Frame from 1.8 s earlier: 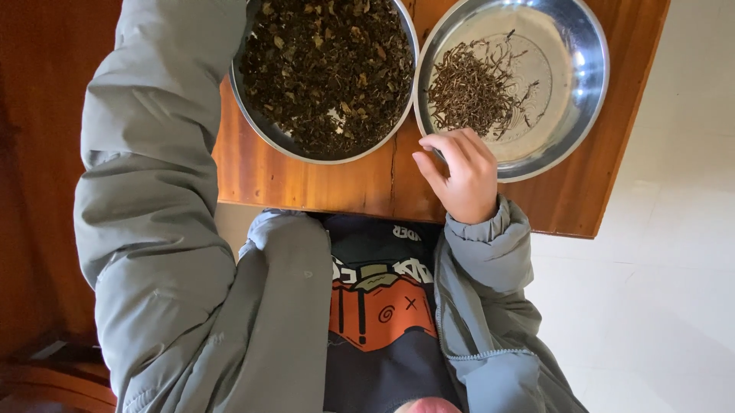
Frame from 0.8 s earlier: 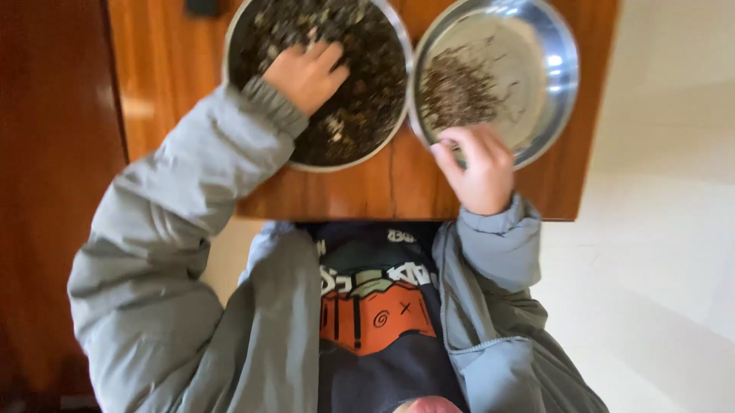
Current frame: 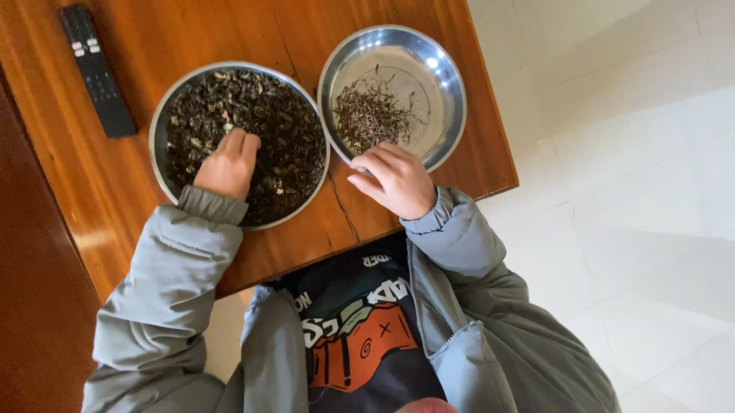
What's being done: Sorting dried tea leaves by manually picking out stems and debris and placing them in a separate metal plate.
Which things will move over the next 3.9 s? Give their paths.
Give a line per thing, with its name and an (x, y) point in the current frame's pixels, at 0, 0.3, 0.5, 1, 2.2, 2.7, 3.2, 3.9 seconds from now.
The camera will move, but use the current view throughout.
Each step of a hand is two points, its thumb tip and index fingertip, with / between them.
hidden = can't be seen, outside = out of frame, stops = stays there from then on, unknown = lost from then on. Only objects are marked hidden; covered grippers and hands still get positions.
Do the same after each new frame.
pile of dried tea leaves: (247, 138) (247, 145) (247, 151) (258, 151) (243, 143) stops
small tea stem: hidden hidden hidden hidden (321, 179) (319, 189) (405, 136) hidden
left hand: (249, 151)/(253, 145) (245, 156)/(247, 156) (244, 162)/(237, 165) (255, 138)/(252, 138) (319, 183)/(320, 188) (319, 192)/(316, 191) (273, 210)/(228, 160) (249, 185)/(237, 158)
right hand: (352, 172)/(354, 167) (353, 178)/(358, 170) (344, 179)/(348, 173) (340, 177)/(345, 171) (317, 183)/(321, 178) (320, 189)/(321, 188) (405, 134)/(408, 133) (389, 128)/(398, 120)

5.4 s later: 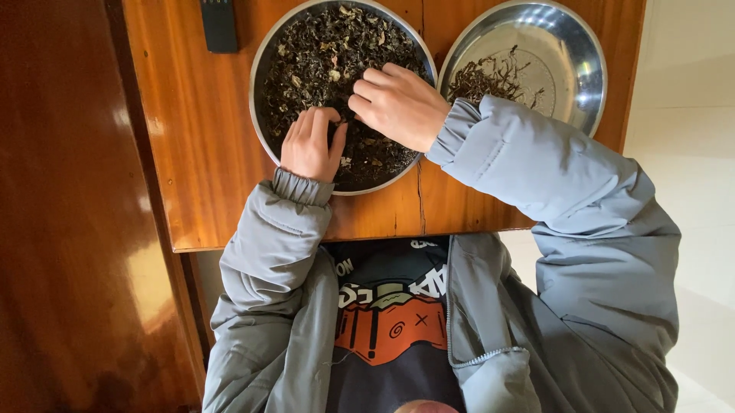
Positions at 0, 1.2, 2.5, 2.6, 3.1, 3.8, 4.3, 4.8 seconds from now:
pile of dried tea leaves: (342, 89) (343, 93) (345, 108) (345, 106) (345, 110) (346, 113) (346, 109) (351, 102)
left hand: (342, 121)/(334, 121) (345, 125)/(333, 128) (336, 122)/(330, 127) (336, 121)/(330, 127) (341, 121)/(331, 120) (345, 125)/(334, 123) (301, 106)/(302, 111) (352, 135)/(364, 82)
right hand: (363, 111)/(364, 105) (357, 118)/(357, 111) (328, 98)/(309, 46) (326, 103)/(303, 57) (373, 128)/(355, 119) (353, 104)/(326, 89) (401, 139)/(375, 100) (456, 179)/(454, 141)

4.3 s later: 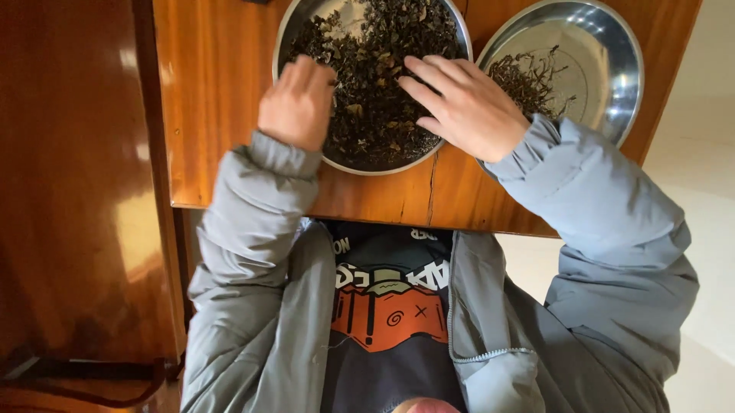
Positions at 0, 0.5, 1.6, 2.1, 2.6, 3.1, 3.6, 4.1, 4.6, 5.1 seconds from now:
small tea stem: hidden hidden hidden hidden hidden hidden hidden hidden (363, 63) (380, 106)
left hand: (327, 73)/(327, 79) (371, 113)/(394, 59) (362, 58)/(387, 50) (343, 55)/(374, 52) (367, 89)/(399, 76) (350, 42)/(356, 37) (363, 33)/(373, 28) (370, 36)/(375, 36) (361, 44)/(358, 49) (380, 81)/(379, 89)
right hand: (424, 123)/(405, 78) (476, 172)/(481, 132) (547, 145)/(556, 132) (543, 142)/(549, 130) (531, 149)/(540, 136) (529, 156)/(536, 147) (527, 158)/(534, 149) (525, 156)/(533, 143) (516, 154)/(521, 143) (433, 127)/(446, 115)

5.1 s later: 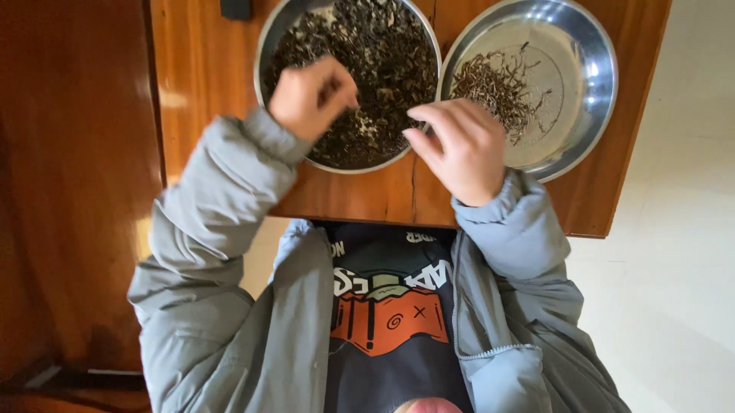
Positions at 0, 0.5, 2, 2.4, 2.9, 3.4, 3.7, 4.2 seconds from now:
small tea stem: (355, 106) (366, 129) hidden hidden hidden hidden hidden hidden
small tea stem: hidden hidden hidden hidden hidden (413, 136) (418, 136) (502, 114)
left hand: (354, 83)/(353, 90) (362, 123)/(361, 128) (343, 61)/(344, 62) (361, 84)/(354, 63) (350, 66)/(355, 67) (409, 133)/(404, 142) (413, 138)/(407, 145) (352, 135)/(323, 74)
right hand: (406, 123)/(416, 110) (370, 131)/(367, 126) (523, 119)/(524, 116) (521, 121)/(524, 118) (506, 128)/(511, 121) (414, 139)/(415, 131) (416, 141)/(417, 140) (510, 112)/(511, 114)

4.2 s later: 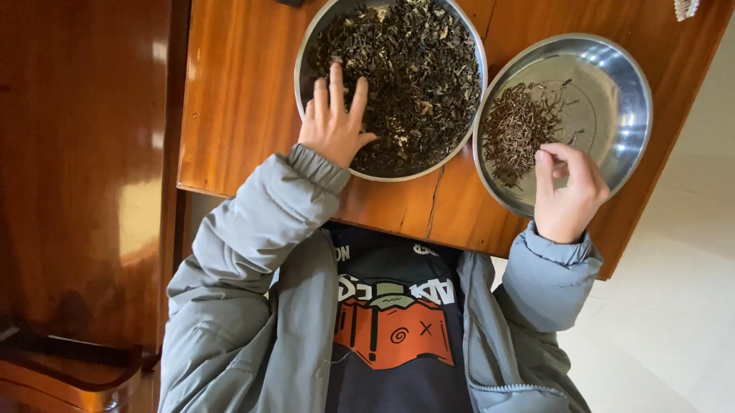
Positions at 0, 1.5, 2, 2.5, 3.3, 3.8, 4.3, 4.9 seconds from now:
pile of dried tea leaves: (396, 85) (402, 94) (396, 94) (396, 95) (395, 91) (397, 95) (396, 97) (420, 105)
left hand: (378, 142)/(362, 77) (368, 67)/(372, 66) (336, 63)/(335, 57) (330, 53)/(333, 59) (336, 76)/(332, 56) (324, 62)/(332, 65) (329, 56)/(328, 63) (370, 94)/(373, 107)
right hand: (546, 148)/(548, 150) (534, 157)/(536, 156) (534, 156)/(535, 156) (532, 158)/(533, 160) (530, 160)/(532, 160) (530, 159)/(532, 159) (529, 163)/(531, 163) (479, 182)/(488, 176)

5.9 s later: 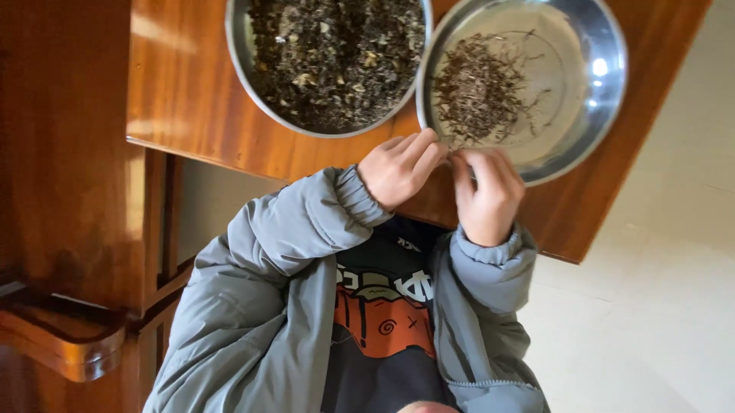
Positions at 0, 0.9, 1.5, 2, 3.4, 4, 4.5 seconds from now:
pile of dried tea leaves: (335, 55) (341, 57) (337, 50) (336, 48) (322, 23) (336, 39) (347, 50)
small tea stem: (449, 153) (499, 121) hidden hidden hidden hidden hidden
small tea stem: hidden hidden hidden hidden (349, 53) (464, 113) hidden
left hand: (446, 154)/(437, 153) (319, 60)/(319, 19) (346, 64)/(343, 20) (349, 46)/(335, 25) (352, 56)/(346, 44) (353, 98)/(345, 41) (345, 71)/(349, 38)
right hand: (452, 151)/(452, 155) (501, 118)/(507, 123) (449, 102)/(458, 101) (355, 61)/(362, 58) (355, 51)/(359, 53) (486, 96)/(478, 102) (355, 91)/(374, 52)

